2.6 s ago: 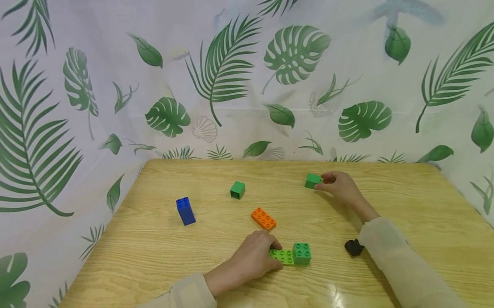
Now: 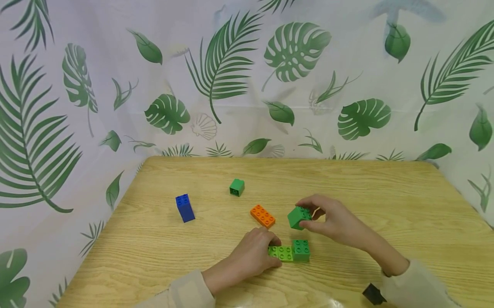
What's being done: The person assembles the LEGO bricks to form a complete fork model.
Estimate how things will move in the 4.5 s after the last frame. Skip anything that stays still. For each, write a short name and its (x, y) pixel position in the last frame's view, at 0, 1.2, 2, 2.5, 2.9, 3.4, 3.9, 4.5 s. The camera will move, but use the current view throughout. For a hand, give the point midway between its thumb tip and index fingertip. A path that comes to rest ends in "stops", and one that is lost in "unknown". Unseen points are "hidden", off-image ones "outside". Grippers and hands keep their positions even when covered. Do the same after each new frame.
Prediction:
green square brick: (299, 217) (284, 244) (282, 248) stops
left hand: (286, 247) (266, 246) stops
right hand: (301, 210) (284, 235) (283, 241) stops

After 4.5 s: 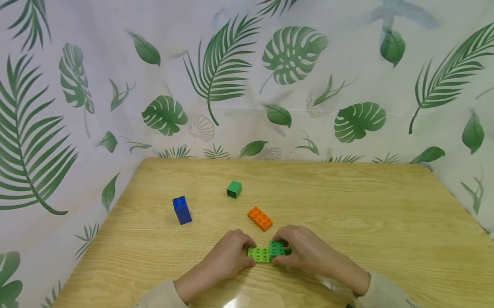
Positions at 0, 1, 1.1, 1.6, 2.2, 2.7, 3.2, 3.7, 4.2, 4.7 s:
green square brick: (234, 189) (234, 189) (234, 189) (235, 189) (234, 189) (235, 189) (237, 185) (240, 197) (247, 226) (254, 240)
left hand: (263, 247) (246, 194) (245, 188) (243, 180) (246, 183) (245, 181) (245, 178) (249, 188) (255, 219) (261, 230)

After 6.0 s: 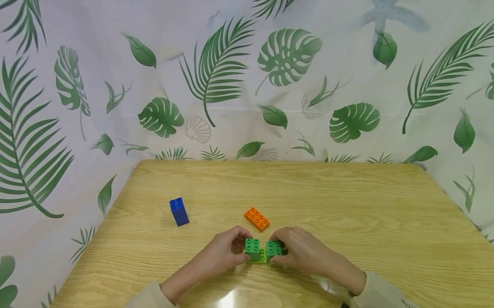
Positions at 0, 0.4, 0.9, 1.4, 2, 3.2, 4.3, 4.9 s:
orange plate: (257, 219) (257, 219) (257, 219) (257, 219) (257, 219) (257, 219) (256, 218) (272, 222)
right hand: (276, 245) (276, 245) (276, 245) (276, 245) (276, 246) (279, 235) (266, 215) (281, 218)

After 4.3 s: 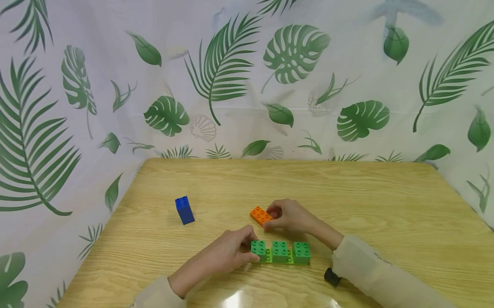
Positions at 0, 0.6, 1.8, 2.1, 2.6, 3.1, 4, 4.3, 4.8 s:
green square brick: (279, 252) (279, 252) (279, 252) (280, 251) (284, 252) (286, 249) (291, 215) stops
green square brick: (258, 251) (258, 251) (258, 251) (259, 250) (263, 251) (265, 247) (272, 213) stops
green square brick: (302, 252) (302, 252) (302, 252) (302, 250) (303, 251) (305, 249) (310, 214) (309, 211) (306, 213)
long lime green plate: (269, 257) (269, 257) (269, 257) (270, 256) (273, 257) (275, 255) (280, 219) stops
orange plate: (262, 217) (278, 222) (286, 228) stops
left hand: (265, 243) (266, 244) (266, 244) (266, 244) (273, 247) (277, 245) (283, 217) stops
right hand: (271, 214) (287, 218) (296, 240) (292, 246) (293, 249) (295, 248) (302, 216) (301, 212) (299, 213)

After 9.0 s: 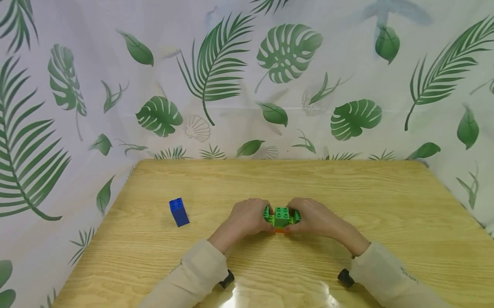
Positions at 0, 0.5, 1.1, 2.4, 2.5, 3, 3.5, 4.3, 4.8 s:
tall blue brick: (179, 212) (179, 212) (179, 212) (179, 212) (179, 212) (179, 212) (183, 214) (210, 226) (234, 237)
left hand: (279, 217) (275, 205) (235, 185) (184, 198) (185, 199) (188, 201) (193, 204) (218, 216) (240, 227)

